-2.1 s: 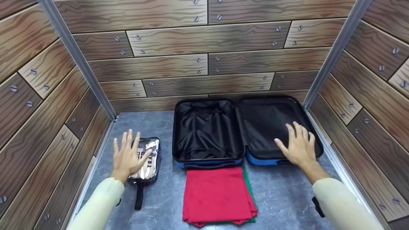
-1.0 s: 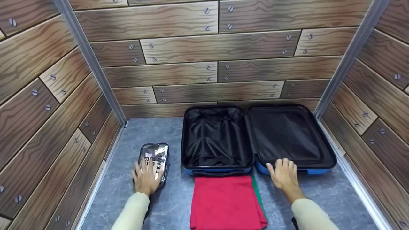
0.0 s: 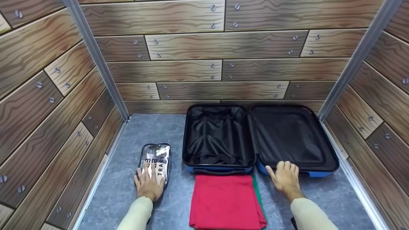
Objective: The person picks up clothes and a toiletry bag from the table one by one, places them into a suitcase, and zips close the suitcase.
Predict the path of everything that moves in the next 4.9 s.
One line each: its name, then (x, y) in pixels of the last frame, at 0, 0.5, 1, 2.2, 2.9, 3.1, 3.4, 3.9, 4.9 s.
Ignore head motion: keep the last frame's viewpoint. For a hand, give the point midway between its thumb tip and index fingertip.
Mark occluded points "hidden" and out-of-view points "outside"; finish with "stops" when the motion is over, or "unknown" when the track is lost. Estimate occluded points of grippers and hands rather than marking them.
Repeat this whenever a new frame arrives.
clear travel toiletry bag: (154, 166) (154, 166) (154, 166) (155, 170) (156, 170) (156, 170) (156, 169) (151, 158) (193, 141)

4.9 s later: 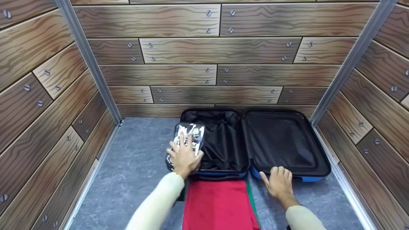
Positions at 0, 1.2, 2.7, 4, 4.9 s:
clear travel toiletry bag: (187, 147) (192, 154) (195, 144) (194, 140) (194, 140)
left hand: (202, 144) (208, 148) (202, 163) (206, 171) (205, 186)
right hand: (271, 175) (271, 176) (270, 175) (271, 175) (239, 185)

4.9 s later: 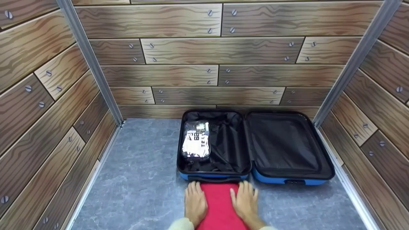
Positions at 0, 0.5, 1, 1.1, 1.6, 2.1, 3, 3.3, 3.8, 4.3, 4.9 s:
folded red garment: (220, 208) (219, 208) (220, 199) (219, 202) (219, 211) (218, 210) (217, 170) (217, 158) (216, 154) (216, 148) (211, 151)
left hand: (206, 187) (205, 191) (208, 185) (207, 186) (207, 189) (207, 186) (203, 156) (202, 141) (203, 135) (203, 130) (202, 145)

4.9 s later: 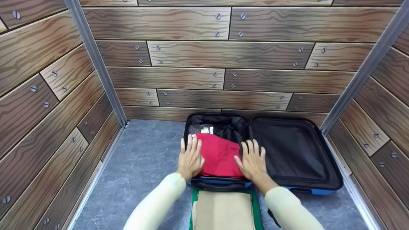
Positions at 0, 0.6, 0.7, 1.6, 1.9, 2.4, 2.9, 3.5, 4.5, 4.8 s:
folded beige garment: (223, 212) (223, 212) (223, 212) (223, 217) (223, 218) (223, 219) (224, 220) (223, 192) (221, 160) (221, 159)
left hand: (207, 150) (214, 192) (217, 198) (216, 199) (217, 200) (216, 202) (215, 202) (212, 177) (212, 141) (214, 140)
right hand: (243, 151) (242, 193) (241, 198) (240, 198) (239, 200) (239, 199) (241, 202) (243, 180) (241, 146) (239, 144)

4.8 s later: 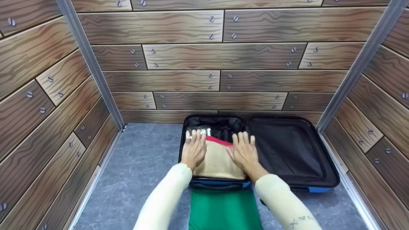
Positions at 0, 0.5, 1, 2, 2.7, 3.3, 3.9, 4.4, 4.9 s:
folded beige garment: (218, 160) (211, 163) (213, 166) (215, 178) stops
folded green garment: (224, 210) (224, 210) (224, 210) (224, 210) (222, 212) (222, 222) (223, 217) (222, 218) (221, 212)
left hand: (211, 141) (211, 162) (208, 170) (212, 201) (213, 200) (213, 210) (211, 201) (210, 203) (204, 191)
right hand: (236, 145) (235, 167) (242, 172) (242, 198) (241, 197) (241, 209) (244, 203) (246, 207) (246, 193)

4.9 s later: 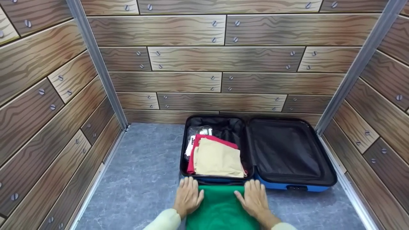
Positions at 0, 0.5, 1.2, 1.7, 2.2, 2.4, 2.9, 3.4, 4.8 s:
folded green garment: (221, 210) (221, 175) (218, 152) stops
left hand: (205, 188) (203, 156) (203, 133) (203, 140) (199, 163) (199, 164) (199, 165) (198, 165) (189, 170)
right hand: (246, 191) (246, 160) (246, 139) (247, 144) (266, 169) (266, 169) (266, 170) (311, 177) (326, 183)

